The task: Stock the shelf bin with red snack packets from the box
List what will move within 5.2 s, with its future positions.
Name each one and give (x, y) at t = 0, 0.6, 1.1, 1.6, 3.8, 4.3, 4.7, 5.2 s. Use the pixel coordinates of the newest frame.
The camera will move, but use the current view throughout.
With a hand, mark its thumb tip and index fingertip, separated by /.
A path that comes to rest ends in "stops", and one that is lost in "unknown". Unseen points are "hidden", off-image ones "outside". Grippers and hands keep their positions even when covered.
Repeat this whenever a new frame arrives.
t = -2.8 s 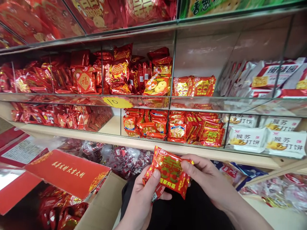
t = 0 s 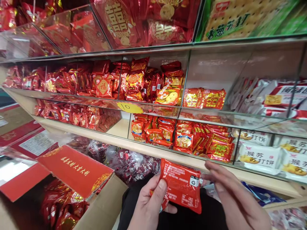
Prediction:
red snack packet with gold print: (181, 185) (188, 191) (189, 192) (186, 197) (190, 98) (188, 98) (192, 97) (192, 97)
red snack packet with gold print: (162, 201) (166, 213) (167, 215) (163, 210) hidden hidden hidden (174, 194)
left hand: (166, 180)/(173, 181) (170, 185)/(183, 186) (170, 187)/(184, 193) (165, 182)/(177, 191) unknown
right hand: (209, 189)/(206, 172) (201, 182)/(197, 173) (200, 181)/(197, 174) (207, 184)/(201, 186) (194, 96)/(191, 94) (188, 103)/(189, 95) (201, 105)/(201, 106) (186, 170)/(181, 177)

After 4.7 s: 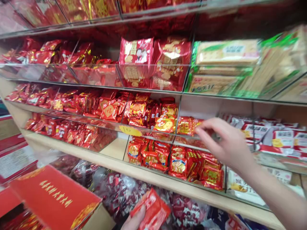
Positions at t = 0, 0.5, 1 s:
right hand: (192, 137)/(192, 138) (182, 199)/(178, 207) outside

